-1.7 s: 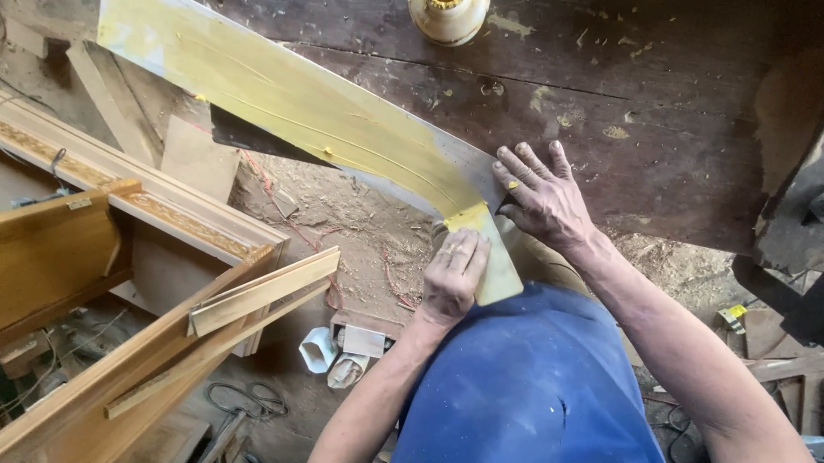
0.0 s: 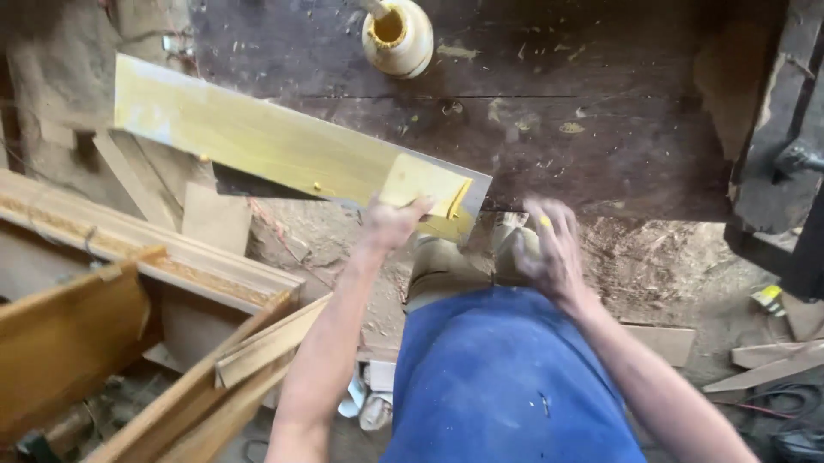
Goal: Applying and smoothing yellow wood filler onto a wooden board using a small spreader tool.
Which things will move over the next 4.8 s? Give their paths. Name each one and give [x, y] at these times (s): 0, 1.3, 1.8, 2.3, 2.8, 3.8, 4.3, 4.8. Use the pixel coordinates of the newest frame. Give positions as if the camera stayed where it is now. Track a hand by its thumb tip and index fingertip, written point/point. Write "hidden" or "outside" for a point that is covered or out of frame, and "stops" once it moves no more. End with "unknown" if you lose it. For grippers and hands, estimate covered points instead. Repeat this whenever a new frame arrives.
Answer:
long wooden board coated with yellow filler: [299, 148] [321, 158] [323, 155] [315, 152] stops
small rectangular spreader: [425, 188] [462, 212] [258, 177] [380, 200] [434, 210] [451, 230] [412, 209] [460, 235]
left hand: [430, 203]/[411, 183] [458, 228]/[457, 212] [271, 183]/[264, 195] [392, 203]/[394, 200] [417, 206]/[439, 196] [446, 231]/[459, 225] [386, 213]/[407, 193] [449, 234]/[469, 226]
right hand: [516, 239]/[519, 205] [482, 267]/[467, 249] [485, 260]/[472, 230] [480, 260]/[470, 234] [475, 257]/[475, 229] [469, 250]/[469, 228] [470, 243]/[478, 225] [466, 242]/[469, 227]

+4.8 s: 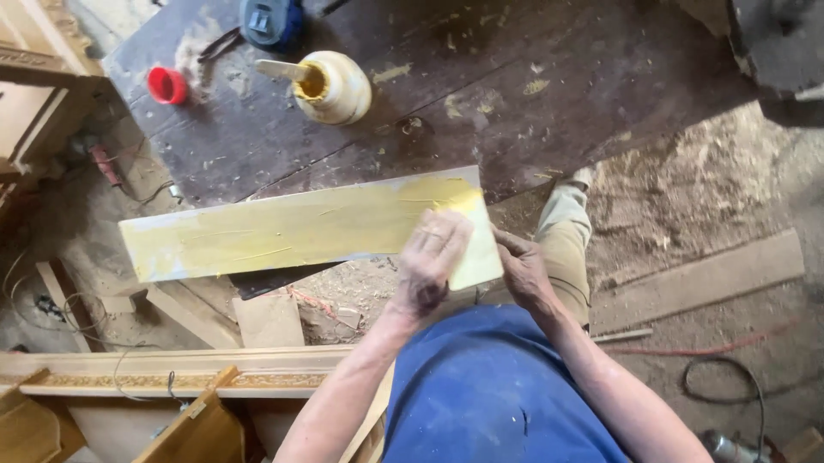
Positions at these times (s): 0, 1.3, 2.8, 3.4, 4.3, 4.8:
long wooden board coated with yellow filler: [304, 226] [313, 225] [307, 228] [319, 227] [321, 228] [311, 231]
small rectangular spreader: [469, 240] [332, 225] [369, 235] [403, 212] [438, 209] [429, 220]
left hand: [458, 244]/[473, 228] [336, 241]/[339, 221] [361, 246]/[371, 229] [399, 218]/[406, 204] [435, 212]/[438, 197] [422, 230]/[430, 212]

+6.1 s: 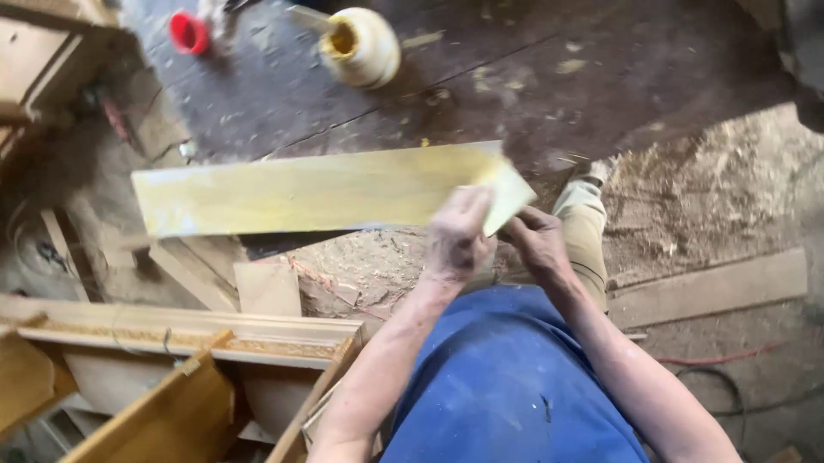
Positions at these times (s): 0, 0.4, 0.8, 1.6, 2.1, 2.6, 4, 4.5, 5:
long wooden board coated with yellow filler: [319, 192] [318, 191] [316, 190] [325, 188] [323, 188] [323, 191] [324, 186] [358, 191] [365, 188]
small rectangular spreader: [502, 195] [457, 263] [492, 257] [346, 242] [352, 268] [414, 241] [457, 182] [150, 220] [284, 195]
left hand: [485, 230]/[491, 193] [450, 256]/[461, 246] [481, 258]/[494, 242] [336, 245]/[341, 236] [345, 268]/[350, 257] [414, 254]/[406, 235] [446, 195]/[440, 212] [169, 219]/[170, 219] [288, 208]/[293, 217]
right hand: [501, 220]/[497, 211] [512, 230]/[506, 201] [510, 226]/[507, 197] [526, 211]/[523, 203] [511, 207]/[507, 213] [507, 208]/[500, 213] [509, 209]/[506, 212] [545, 201]/[541, 198] [528, 199]/[527, 193]

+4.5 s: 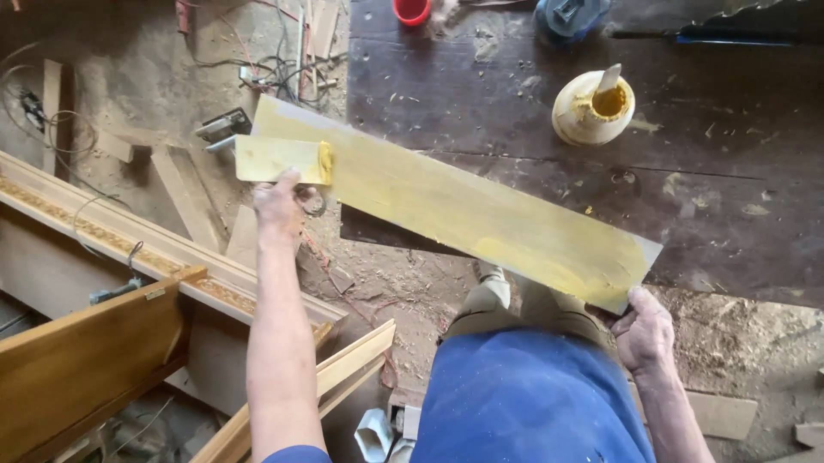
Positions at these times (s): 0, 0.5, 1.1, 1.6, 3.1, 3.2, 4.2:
long wooden board coated with yellow filler: [448, 206] [463, 208] [477, 217] [486, 214] [476, 212] [479, 216] [488, 221]
small rectangular spreader: [283, 161] [414, 190] [311, 161] [321, 173] [313, 133] [367, 161] [329, 176]
left hand: [302, 168]/[301, 168] [412, 204]/[413, 215] [298, 152]/[311, 141] [310, 167]/[314, 152] [306, 138]/[296, 123] [345, 185]/[352, 160] [327, 203]/[326, 194]
right hand: [637, 296]/[630, 290] [639, 293]/[641, 287] [647, 290]/[644, 276] [649, 289]/[649, 291] [639, 290]/[630, 288] [631, 305]/[633, 298] [638, 283]/[643, 256]

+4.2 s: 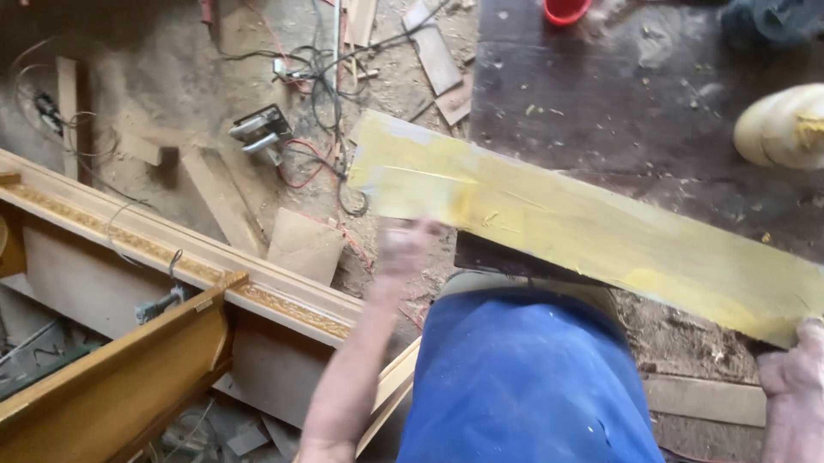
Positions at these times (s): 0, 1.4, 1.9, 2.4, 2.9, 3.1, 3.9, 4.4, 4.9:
long wooden board coated with yellow filler: [586, 231] [580, 229] [578, 224] [587, 223] [590, 216] [589, 217] [581, 227] [593, 226] [630, 253]
small rectangular spreader: [422, 195] [384, 205] [333, 182] [396, 201] [446, 247] [297, 182] [410, 202] [465, 226] [624, 289]
left hand: [422, 225]/[421, 215] [398, 218]/[403, 230] [353, 194]/[356, 192] [383, 206]/[383, 206] [420, 248]/[426, 242] [315, 200]/[309, 191] [425, 219]/[430, 226] [485, 242]/[489, 247] [646, 312]/[653, 323]
right hand: [797, 308]/[793, 275] [800, 313]/[796, 304] [802, 307]/[795, 287] [804, 308]/[800, 301] [808, 311]/[810, 310] [804, 313]/[788, 316] [802, 312]/[796, 311] outside outside

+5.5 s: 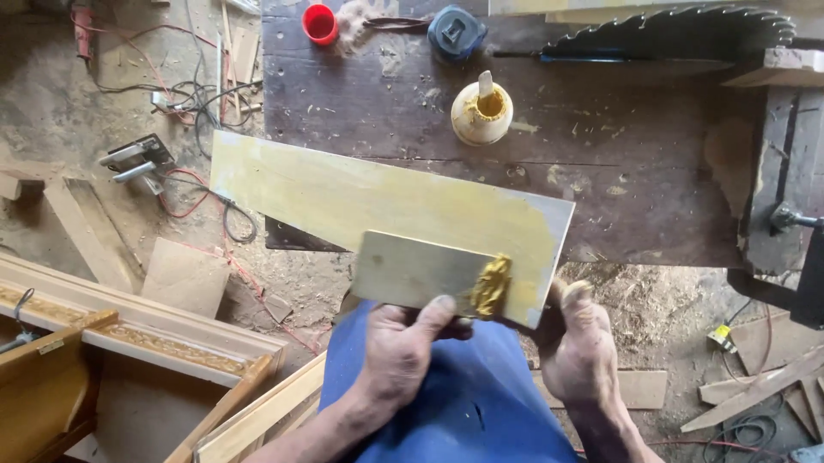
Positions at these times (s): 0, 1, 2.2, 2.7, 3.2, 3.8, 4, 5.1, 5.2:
long wooden board coated with yellow filler: [389, 219] [415, 197] stops
small rectangular spreader: [431, 275] [377, 125] [480, 135] [463, 161] [442, 128] [434, 73] [412, 84] [401, 87] [395, 87]
flat wooden stir stick: [485, 86] [485, 86] [501, 150] [497, 138] [502, 115] [509, 131] [511, 131] [526, 126] [525, 129]
left hand: [450, 297]/[462, 306] [393, 147]/[393, 150] [468, 152]/[482, 105] [436, 187]/[457, 137] [431, 135]/[443, 129] [430, 98]/[430, 96] [404, 110]/[405, 106] [400, 108]/[400, 99] [397, 111]/[398, 101]
right hand: [582, 286]/[520, 266] [581, 166]/[600, 135] [496, 138]/[492, 130] [494, 136]/[494, 128] [503, 149]/[482, 137] [516, 166]/[500, 157] [515, 160]/[506, 152] [540, 142]/[534, 144] [536, 146]/[532, 149]

